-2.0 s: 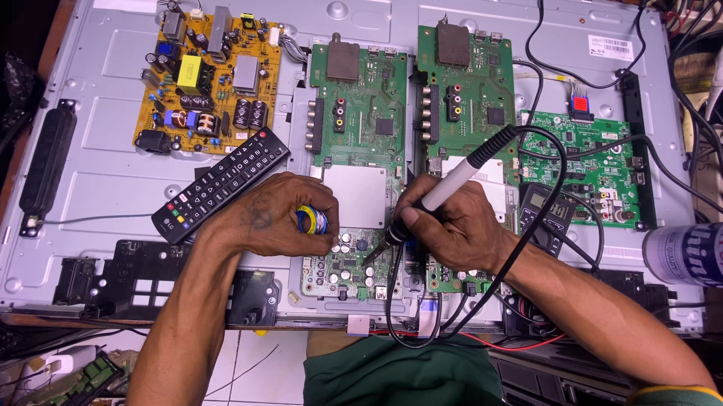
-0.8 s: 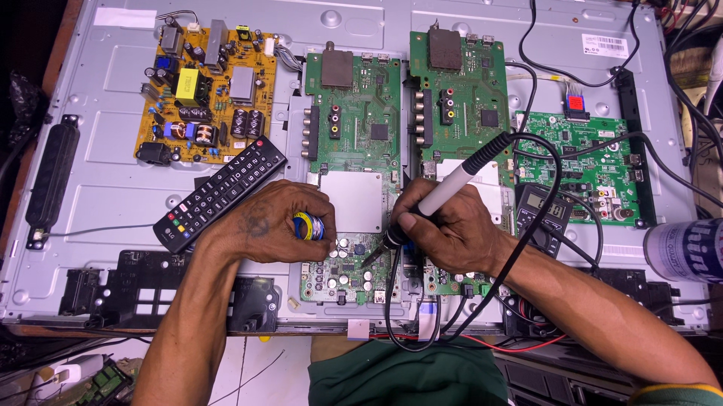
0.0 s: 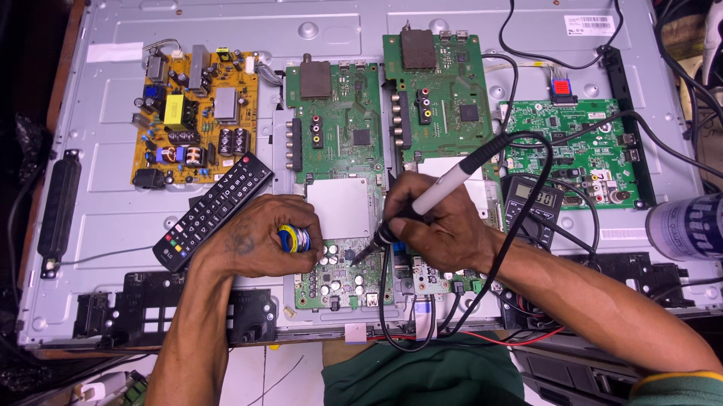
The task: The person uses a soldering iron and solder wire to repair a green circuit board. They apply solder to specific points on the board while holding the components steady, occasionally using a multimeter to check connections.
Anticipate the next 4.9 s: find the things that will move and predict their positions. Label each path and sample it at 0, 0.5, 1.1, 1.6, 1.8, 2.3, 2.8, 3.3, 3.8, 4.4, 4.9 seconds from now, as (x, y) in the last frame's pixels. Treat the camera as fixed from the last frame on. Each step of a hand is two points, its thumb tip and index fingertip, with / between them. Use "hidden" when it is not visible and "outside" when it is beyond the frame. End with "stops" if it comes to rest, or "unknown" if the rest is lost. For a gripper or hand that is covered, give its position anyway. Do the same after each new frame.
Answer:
right hand: (392, 217)/(389, 217) (384, 233)/(382, 236) (383, 235)/(381, 238) (384, 235)/(380, 237) (384, 236)/(380, 239) (386, 234)/(384, 238) (395, 231)/(391, 229) stops

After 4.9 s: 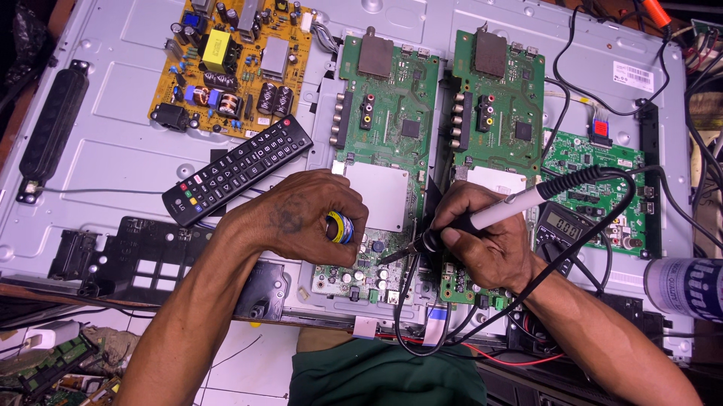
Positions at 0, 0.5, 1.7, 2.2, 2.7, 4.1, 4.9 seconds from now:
white and black soldering iron: (483, 218) (480, 217) (470, 220) (471, 220) (557, 203) (691, 285) (625, 278)
blue spool of solder wire: (339, 228) (338, 228) (338, 228) (338, 227) (339, 224) (484, 241) (476, 230)
left hand: (355, 253)/(348, 247) (359, 253)/(350, 246) (360, 252)/(347, 246) (361, 252)/(348, 244) (361, 251)/(345, 240) (510, 259)/(502, 255) (504, 242)/(499, 244)
right hand: (442, 232)/(438, 228) (439, 231)/(432, 230) (432, 233)/(427, 231) (434, 233)/(429, 232) (509, 211)/(493, 204) (654, 274)/(634, 256) (597, 277)/(606, 257)

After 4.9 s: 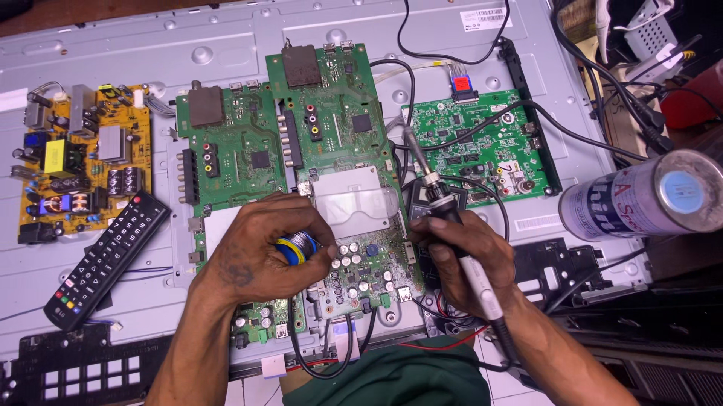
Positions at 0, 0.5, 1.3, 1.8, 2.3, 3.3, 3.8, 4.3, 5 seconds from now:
white and black soldering iron: (461, 242) (429, 244) (435, 241) (445, 240) (431, 232) (491, 252) (462, 256) stops
blue spool of solder wire: (296, 248) (304, 263) (309, 306) (309, 313) (298, 310) (300, 362) (321, 339) (301, 334) (306, 365)
clear magnifying lens: (357, 208) (357, 208) (357, 208) (357, 208) (357, 208) (397, 328) (406, 332) (386, 329) (402, 344)
long green circuit board with silver heat sink: (341, 174) (341, 174) (348, 176) (355, 183) (359, 190) stops
left hand: (332, 248)/(326, 253) (344, 287)/(340, 256) (351, 326)/(347, 261) (352, 334)/(354, 266) (348, 332)/(349, 267) (364, 388)/(346, 322) (343, 390)/(356, 360) (310, 357)/(336, 353) (343, 339)/(263, 398)
right hand: (439, 249)/(436, 228) (398, 248)/(400, 218) (408, 255)/(413, 228) (415, 252)/(427, 229) (392, 256)/(408, 210) (464, 313)/(485, 259) (439, 307)/(444, 258) (438, 304)/(441, 255) (436, 303)/(440, 254)

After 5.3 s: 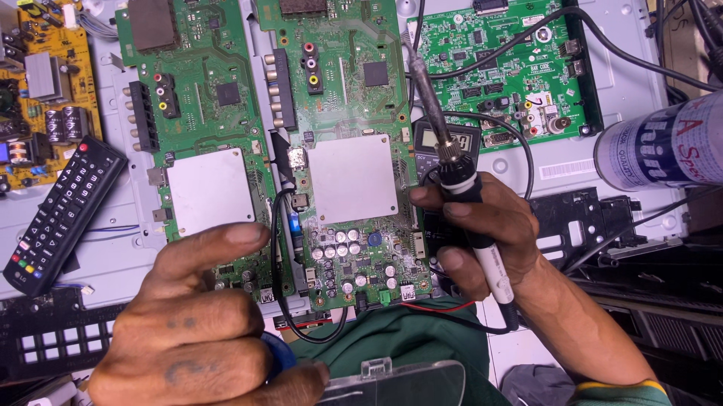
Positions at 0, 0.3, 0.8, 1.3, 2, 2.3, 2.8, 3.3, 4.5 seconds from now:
white and black soldering iron: (471, 210) (501, 199) (479, 170) (441, 193) (451, 192) (488, 185) (539, 191) (515, 171) (487, 171)
blue spool of solder wire: (277, 353) (276, 348) (244, 320) (274, 347) (289, 341) (291, 331) stops
clear magnifying lens: (390, 385) (386, 396) (352, 310) outside outside (417, 395) (413, 385) (412, 377) (408, 377)
left hand: (335, 337)/(237, 403) (326, 353)/(323, 371) (314, 358)/(300, 278) (330, 379)/(312, 392) (327, 368)/(326, 380) (315, 362)/(328, 369) (332, 361)/(327, 372) (330, 364)/(321, 372) (333, 360)/(320, 369)
right hand: (447, 250)/(454, 213) (484, 221)/(490, 171) (453, 189)/(438, 153) (453, 290)/(420, 208) (444, 256)/(439, 206) (463, 209)/(480, 166) (517, 207)/(471, 206) (482, 189)/(454, 205) (452, 193)/(428, 209)

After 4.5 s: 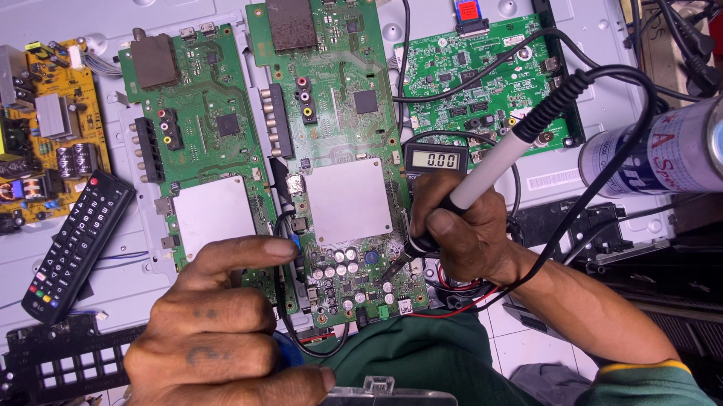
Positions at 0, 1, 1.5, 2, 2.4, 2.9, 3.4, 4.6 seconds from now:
white and black soldering iron: (469, 192) (474, 154) (470, 159) (470, 164) (470, 165) (468, 161) (465, 158) (462, 165)
blue spool of solder wire: (287, 352) (261, 347) outside (278, 392) (281, 383) (271, 370) (225, 397) (225, 368)
clear magnifying lens: (389, 397) (366, 327) outside outside outside (369, 349) (349, 392) (349, 387)
left hand: (329, 380)/(318, 387) (328, 361)/(323, 292) outside (266, 387)/outside outside (317, 376)/(327, 333) outside/(289, 342) (279, 404)/(307, 317)
right hand: (436, 214)/(417, 227) (461, 160)/(437, 135) (462, 165)/(435, 139) (465, 171)/(435, 146) (461, 174)/(435, 147) (457, 169)/(428, 143) (455, 167)/(427, 141) (440, 171)/(428, 149)

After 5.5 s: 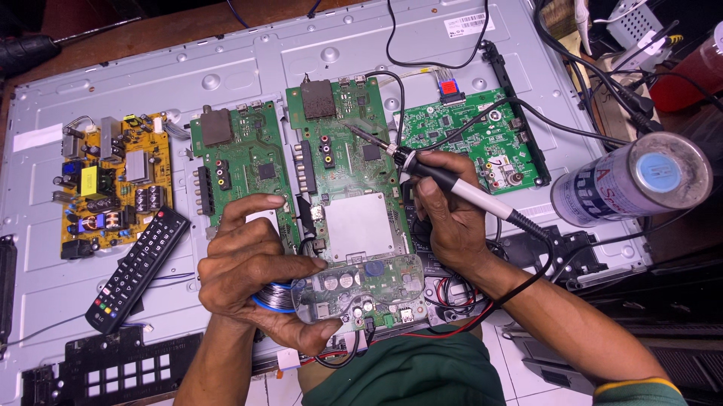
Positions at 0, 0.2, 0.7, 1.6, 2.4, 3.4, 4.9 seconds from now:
white and black soldering iron: (446, 182) (444, 180) (446, 184) (442, 197) (438, 194) (447, 192) (451, 194)
blue spool of solder wire: (276, 297) (277, 299) (274, 299) (260, 289) (267, 312) (251, 276) (274, 362)
clear magnifying lens: (358, 288) (360, 293) (362, 294) (342, 266) (362, 327) (329, 246) (374, 385)
left hand: (334, 316)/(316, 265) (333, 320)/(320, 270) (334, 320)/(319, 265) (317, 307)/(292, 251) (318, 355)/(323, 289) (311, 283)/(274, 241) (284, 370)/(336, 365)
right hand: (426, 182)/(426, 160) (425, 183)/(425, 161) (426, 186)/(425, 164) (425, 200)/(425, 171) (422, 196)/(415, 169) (430, 190)/(430, 160) (435, 200)/(422, 181)

